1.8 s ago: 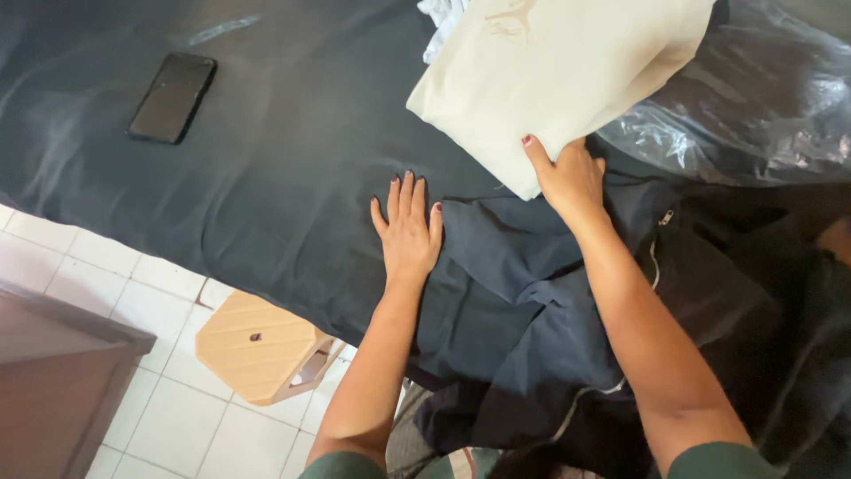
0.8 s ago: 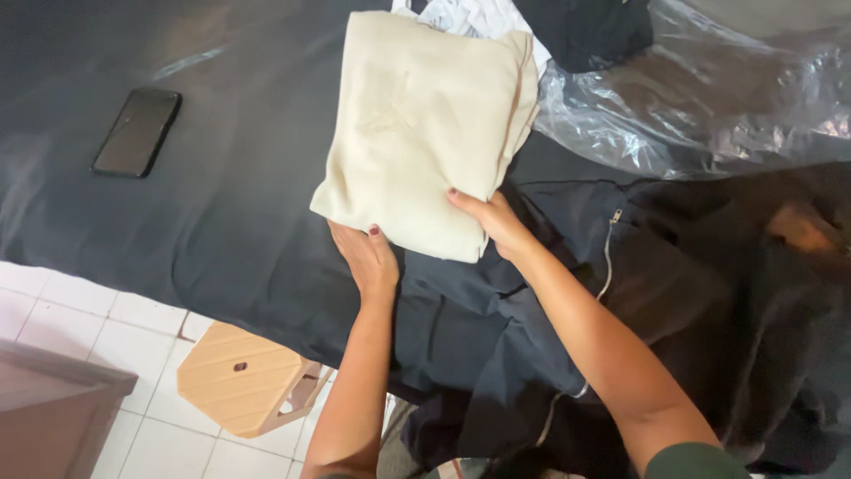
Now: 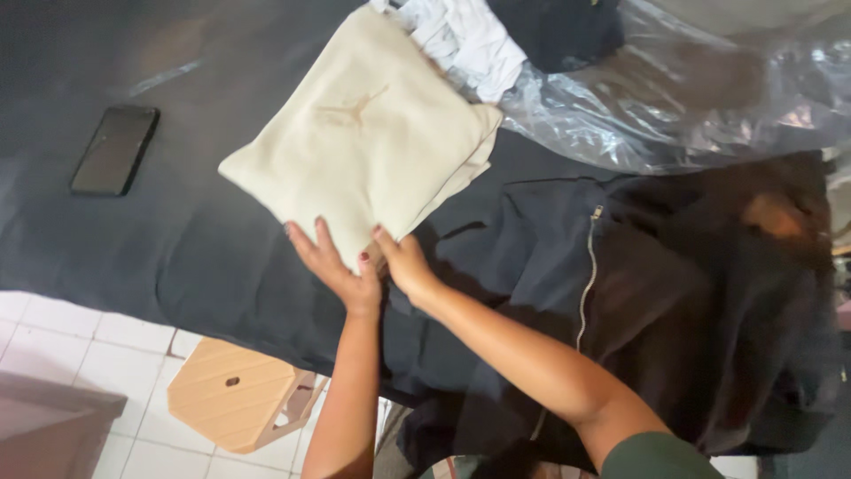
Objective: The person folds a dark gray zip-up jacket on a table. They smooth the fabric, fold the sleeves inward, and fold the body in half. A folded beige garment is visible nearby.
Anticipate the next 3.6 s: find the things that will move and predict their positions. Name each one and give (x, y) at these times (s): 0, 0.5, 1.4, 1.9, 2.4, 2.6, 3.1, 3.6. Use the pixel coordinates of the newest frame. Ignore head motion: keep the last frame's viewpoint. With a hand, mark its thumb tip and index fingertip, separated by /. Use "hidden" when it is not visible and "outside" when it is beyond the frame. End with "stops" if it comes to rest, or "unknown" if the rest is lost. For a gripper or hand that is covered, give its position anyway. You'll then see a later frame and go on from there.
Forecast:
folded beige sweatshirt: (362, 144) (359, 144) (369, 150) (367, 147) (343, 139) (352, 138) (365, 156) (397, 173)
dark gray zip-up jacket: (592, 306) (592, 306) (592, 306) (592, 306) (592, 306) (592, 306) (613, 351) (653, 384)
left hand: (368, 245)/(316, 220) (382, 266)/(364, 222) (372, 281)/(389, 255) (387, 276)/(383, 244) (389, 276)/(395, 238) (392, 278)/(396, 241) (427, 286)/(408, 240) (537, 327)/(525, 267)
right hand: (378, 230)/(373, 232) (476, 126)/(510, 80) (414, 178)/(424, 133) (387, 231)/(423, 184) (393, 163)/(409, 118) (411, 183)/(426, 141) (532, 298)/(528, 282) (554, 322)/(552, 300)

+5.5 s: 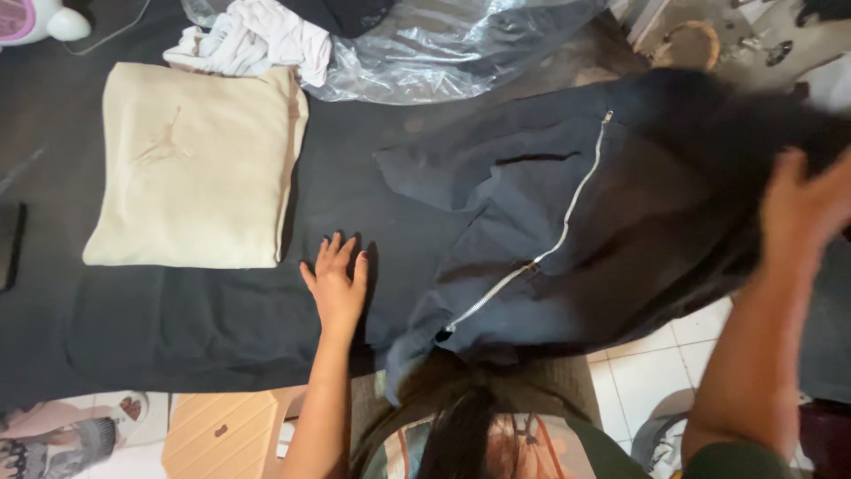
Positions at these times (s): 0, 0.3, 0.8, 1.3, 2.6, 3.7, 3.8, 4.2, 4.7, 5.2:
dark gray zip-up jacket: (585, 226) (585, 231) (586, 226) (569, 238) (573, 231) (552, 228) (551, 227) (545, 209) (551, 221) (554, 236)
left hand: (363, 255)/(353, 239) (452, 287)/(450, 260) (508, 349)/(519, 341) (404, 198)/(387, 191) (323, 228)/(313, 220) (330, 228)/(309, 217) (335, 207)/(313, 191) (418, 191)/(399, 167) (378, 182)/(365, 158) (347, 189)/(339, 186)
right hand: (791, 166)/(847, 142) (524, 195)/(540, 159) (518, 230)/(516, 195) (498, 277)/(507, 226) (485, 218)/(486, 178) (467, 208)/(472, 172) (457, 193)/(464, 157) (414, 192)/(409, 157) (423, 160)/(440, 119) (467, 157)/(490, 122)

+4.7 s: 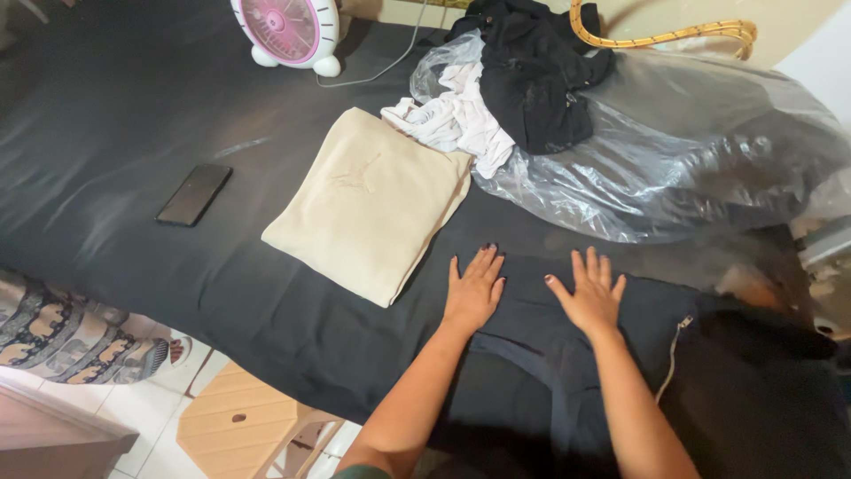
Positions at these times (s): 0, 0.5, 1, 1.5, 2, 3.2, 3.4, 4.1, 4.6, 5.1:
dark gray zip-up jacket: (658, 399) (658, 417) stops
left hand: (502, 279)/(499, 254) (473, 273)/(467, 267) (476, 272)/(469, 271) (472, 273)/(467, 272) (477, 277)/(472, 265) (483, 263)/(489, 238) (479, 256)/(492, 244) (465, 245)/(466, 243) (486, 253)/(486, 245) (484, 255)/(489, 248)
right hand: (548, 278)/(579, 250) (592, 295)/(627, 274) (584, 303)/(614, 281) (583, 304)/(613, 282) unknown

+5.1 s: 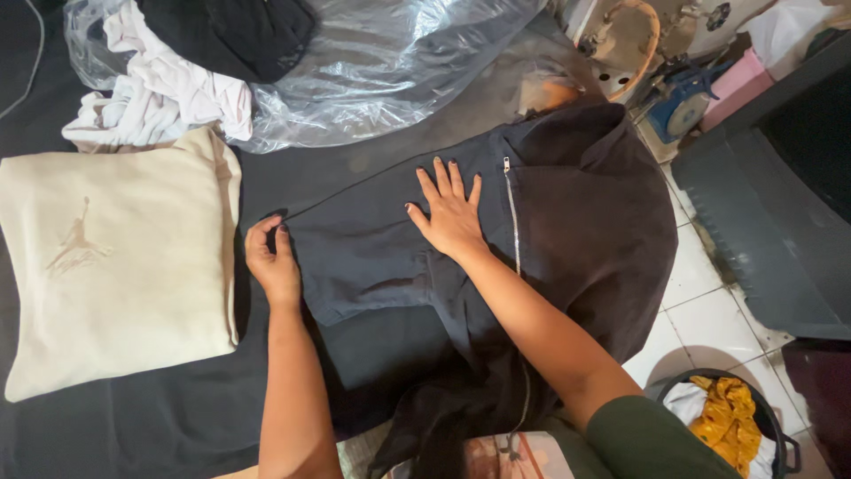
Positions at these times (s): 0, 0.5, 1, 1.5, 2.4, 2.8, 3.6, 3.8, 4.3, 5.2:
left hand: (282, 230)/(280, 221) (294, 251)/(272, 235) (322, 270)/(271, 255) unknown
right hand: (409, 208)/(422, 168) (408, 206)/(419, 168) (410, 201)/(419, 166) (412, 201)/(421, 166) (421, 225)/(427, 188) (440, 304)/(437, 264) (532, 145)/(533, 141) (519, 142)/(528, 148) (538, 115)/(542, 119) (535, 117)/(539, 118)

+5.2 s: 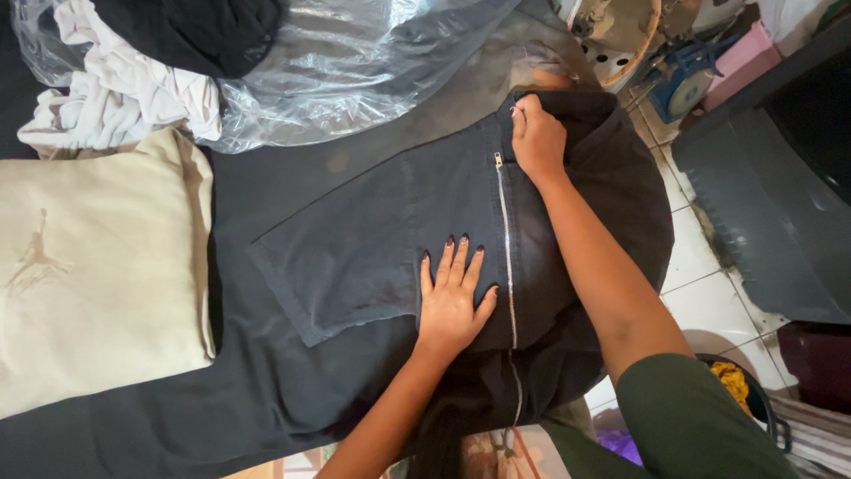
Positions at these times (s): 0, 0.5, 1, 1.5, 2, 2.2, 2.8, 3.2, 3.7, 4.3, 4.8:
left hand: (493, 289)/(476, 251) (492, 288)/(476, 250) (489, 288)/(473, 249) (487, 286)/(471, 250) (485, 288)/(470, 255) (459, 310)/(455, 282) (269, 282)/(251, 272) (259, 248)/(256, 252) (254, 250)/(259, 251) (251, 251)/(254, 251) (250, 253)/(248, 248)
right hand: (514, 109)/(519, 111) (512, 106)/(517, 109) (494, 168)/(507, 133) (484, 200)/(495, 163) (483, 199)/(495, 162) (485, 199)/(495, 163) (490, 201)/(501, 166) stops

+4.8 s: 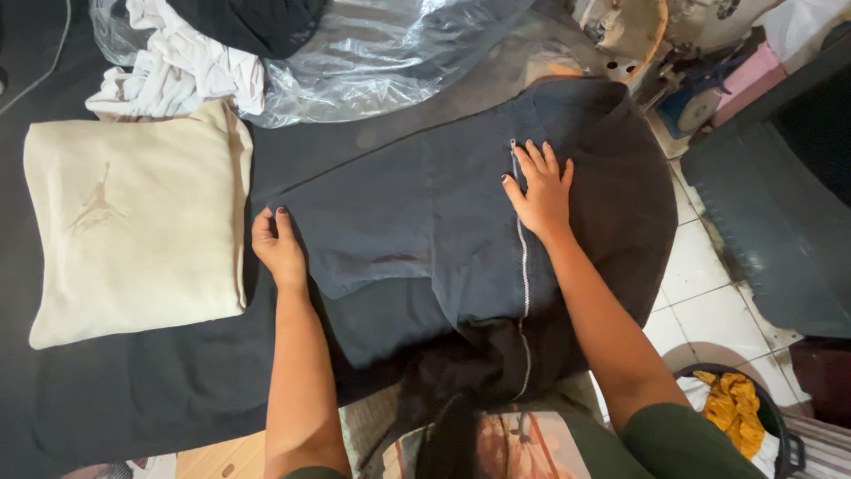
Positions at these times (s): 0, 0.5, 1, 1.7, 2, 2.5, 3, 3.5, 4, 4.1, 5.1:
dark gray zip-up jacket: (523, 242) (521, 242) (522, 236) (520, 240) (520, 234) (522, 237) (521, 235) (523, 235) (524, 231) (525, 234) (501, 218)
left hand: (281, 210)/(278, 206) (289, 213)/(271, 201) (324, 263)/(301, 246) (317, 289)/(291, 271) (408, 214)/(388, 185) (416, 214)/(393, 186) (415, 215)/(392, 189) (334, 227)/(294, 203) (325, 231)/(286, 212) (326, 230)/(287, 211) (287, 246)/(268, 221)
right hand: (505, 179)/(516, 148) (505, 179)/(516, 149) (506, 173)/(516, 142) (503, 169)/(522, 134) (424, 215)/(432, 178) (434, 217)/(439, 181) (434, 216)/(440, 182) (432, 192)/(443, 159) (457, 161)/(483, 130) (455, 156)/(481, 126) (317, 221)/(314, 183)

